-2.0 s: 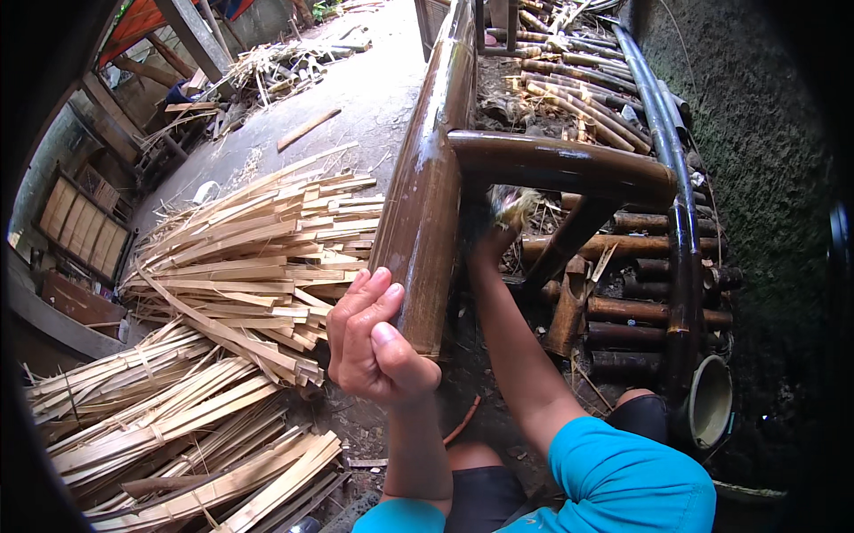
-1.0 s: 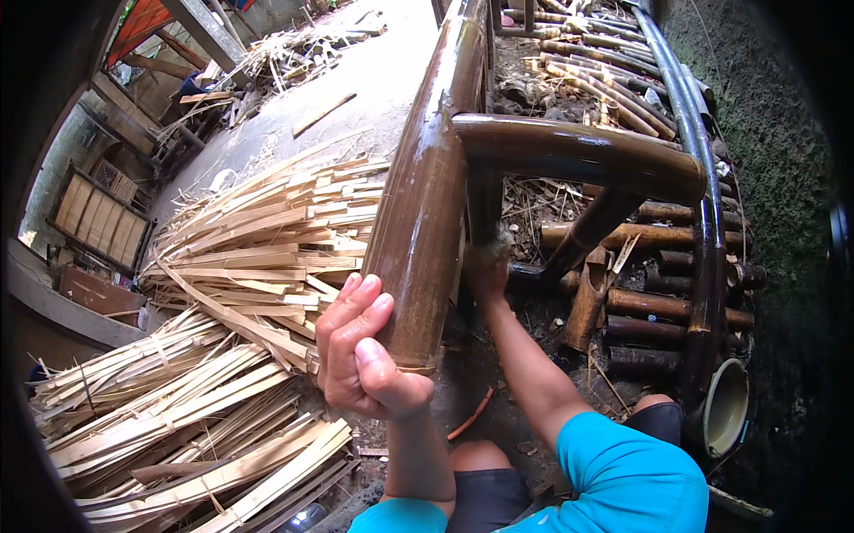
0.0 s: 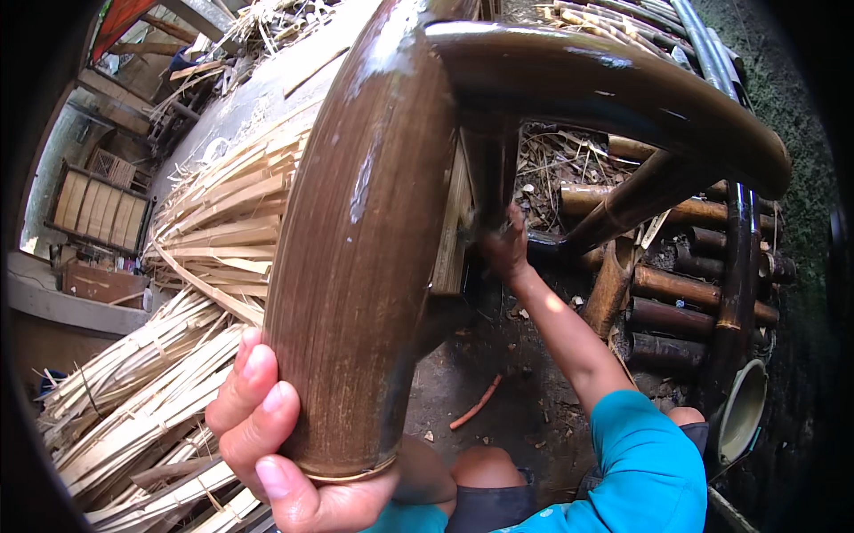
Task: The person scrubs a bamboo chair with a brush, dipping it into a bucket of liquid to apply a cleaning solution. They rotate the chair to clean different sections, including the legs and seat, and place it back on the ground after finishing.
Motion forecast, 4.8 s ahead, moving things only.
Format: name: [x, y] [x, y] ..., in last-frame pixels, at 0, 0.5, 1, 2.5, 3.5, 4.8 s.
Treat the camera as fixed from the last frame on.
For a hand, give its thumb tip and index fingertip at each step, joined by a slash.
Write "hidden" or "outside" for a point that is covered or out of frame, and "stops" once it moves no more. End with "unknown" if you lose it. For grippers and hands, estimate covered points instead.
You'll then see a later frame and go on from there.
bamboo chair: [454, 120] [450, 139] [432, 159] [462, 117] [578, 71] outside
fibrous scrubbing brush: [478, 227] [485, 187] [476, 257] [472, 308] [749, 386] [808, 330]
left hand: [285, 478]/[277, 393] [271, 467]/[271, 374] [263, 467]/[266, 374] [243, 471]/[233, 382] [253, 336]/[246, 322] [336, 164]/[289, 111]
right hand: [481, 231]/[481, 217] [479, 182]/[480, 167] [475, 264]/[489, 238] [471, 310]/[469, 305] [747, 391]/[745, 388] unknown

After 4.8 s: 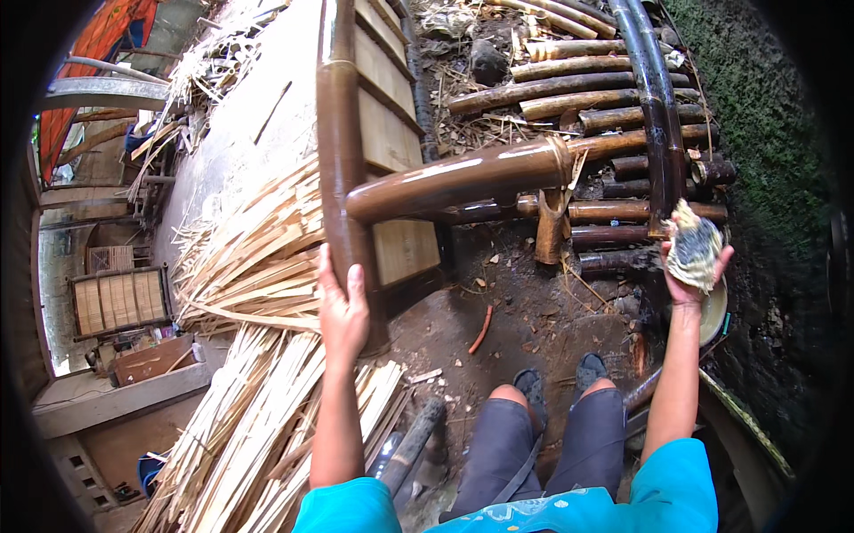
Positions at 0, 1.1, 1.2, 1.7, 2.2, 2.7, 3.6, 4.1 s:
bamboo chair: [380, 120] [355, 49] [363, 29] [368, 16] [385, 25] [385, 26] stops
fibrous scrubbing brush: [693, 248] [357, 81] [406, 86] [461, 148] [435, 169] [439, 155] [446, 183] [451, 220]
left hand: [360, 266]/[327, 242] [345, 35]/[334, 71] [363, 32]/[324, 51] [364, 9]/[314, 7] outside outside [348, 0]/outside [354, 2]/[329, 8]
right hand: [723, 248]/[699, 214] [347, 98]/[365, 83] [407, 71]/[424, 73] [461, 141]/[470, 131] [434, 184]/[428, 170] [433, 162]/[440, 157] [440, 187]/[447, 182] [459, 221]/[454, 214]

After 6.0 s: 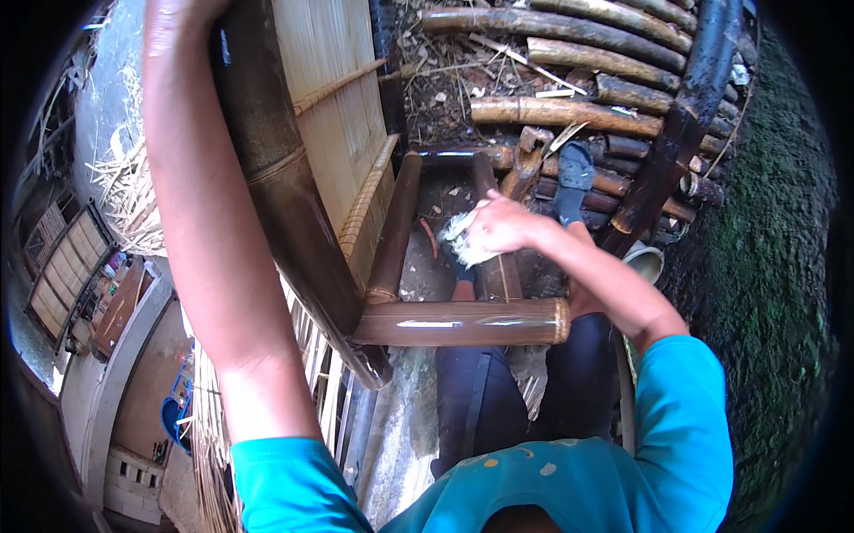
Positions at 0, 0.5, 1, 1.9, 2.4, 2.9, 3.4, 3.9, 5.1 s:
bamboo chair: [320, 80] [315, 75] [380, 35] outside outside hidden outside hidden hidden
fibrous scrubbing brush: [466, 239] [459, 268] [602, 252] [614, 268] [758, 216] hidden hidden hidden hidden
right hand: [472, 241]/[479, 246] [481, 276]/[471, 278] [605, 257]/[626, 232] [628, 257]/[620, 250] [778, 212]/[770, 189] unknown

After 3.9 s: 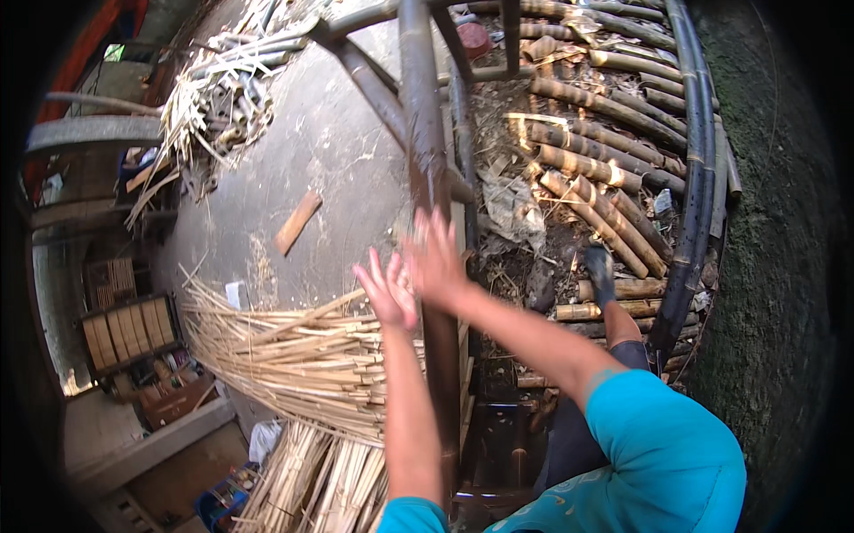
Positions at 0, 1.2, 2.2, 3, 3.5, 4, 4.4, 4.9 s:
bamboo chair: [438, 266] [440, 130] [443, 127] [463, 134] [455, 130] [438, 131] [428, 135] [423, 140]
fibrous scrubbing brush: [414, 253] [448, 201] [445, 191] [432, 176] [444, 187] [460, 167] [446, 159] [418, 144]
left hand: [352, 270]/[374, 253] [426, 149]/[377, 144] [422, 154]/[384, 143] [413, 150]/[373, 143] [420, 146]/[369, 146] [437, 151]/[395, 144] [446, 148]/[403, 134] [388, 174]/[394, 177]
right hand: [410, 260]/[405, 236] [455, 194]/[448, 196] [453, 193]/[450, 191] [438, 181]/[438, 182] [454, 182]/[449, 187] [456, 168]/[458, 173] [454, 182]/[456, 188] [433, 145]/[427, 140]

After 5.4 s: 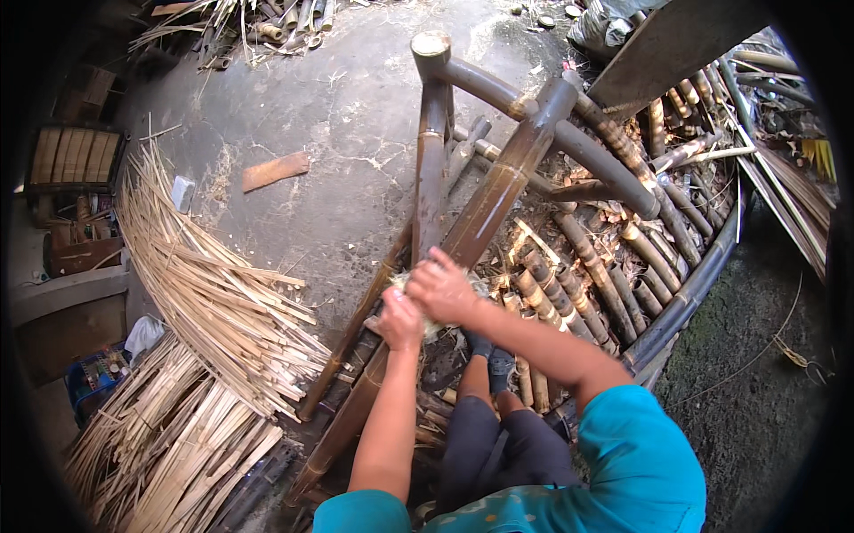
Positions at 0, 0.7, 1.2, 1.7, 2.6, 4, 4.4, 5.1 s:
bamboo chair: [427, 273] [419, 318] [429, 302] [430, 298] [472, 208] [469, 201] [471, 197] [467, 193]
fibrous scrubbing brush: [411, 296] [501, 169] [530, 151] [471, 238] [542, 100] hidden [576, 129] [605, 148]
left hand: [402, 288]/[396, 284] [368, 390]/[358, 383] [357, 391]/[358, 386] [358, 371]/[353, 369] [489, 179]/[476, 197] [471, 182]/[459, 198] stops
right hand: [410, 297]/[413, 290] [499, 159]/[502, 155] [514, 135]/[518, 138] [467, 228]/[472, 216] [543, 100]/[551, 79] [641, 173]/[636, 179] [555, 138]/[561, 121] [589, 161]/[595, 145]

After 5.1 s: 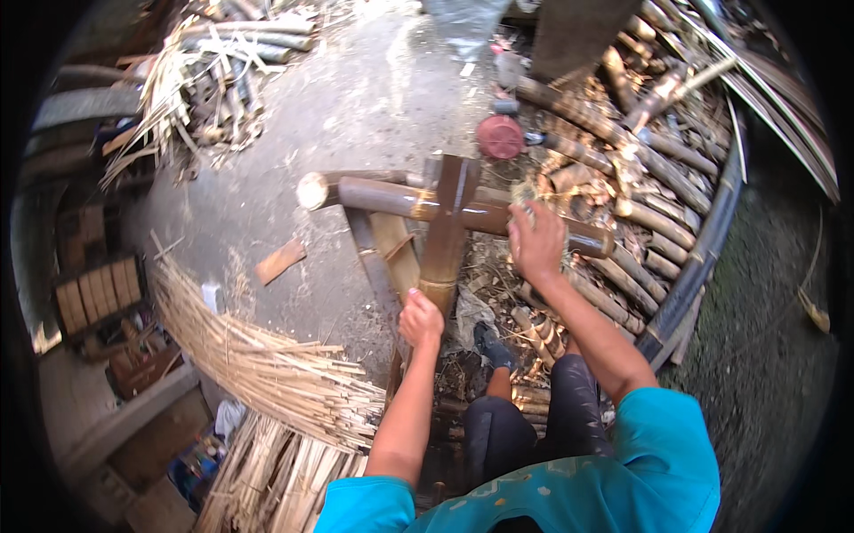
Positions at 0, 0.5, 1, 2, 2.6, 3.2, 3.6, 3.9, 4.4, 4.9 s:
bamboo chair: [416, 293] [407, 350] [405, 363] [400, 381] [407, 373] [419, 364] [424, 361] [425, 366] [415, 372] [410, 381]
fibrous scrubbing brush: [531, 203] [477, 205] [424, 209] [433, 236] [411, 235] [395, 235] [379, 268] [381, 249] [400, 317] hidden
left hand: [414, 289]/[417, 299] [425, 290]/[430, 297] [425, 293]/[430, 298] [402, 366]/[401, 362] [406, 398]/[408, 396] stops
right hand: [516, 226]/[517, 207] [365, 186]/[361, 172] [416, 234]/[401, 226] [412, 225]/[407, 212] [369, 262]/[366, 254] [377, 247]/[390, 224] [361, 276]/[364, 272] [363, 266]/[361, 257] [387, 327]/[391, 306] [413, 345]/[416, 333]

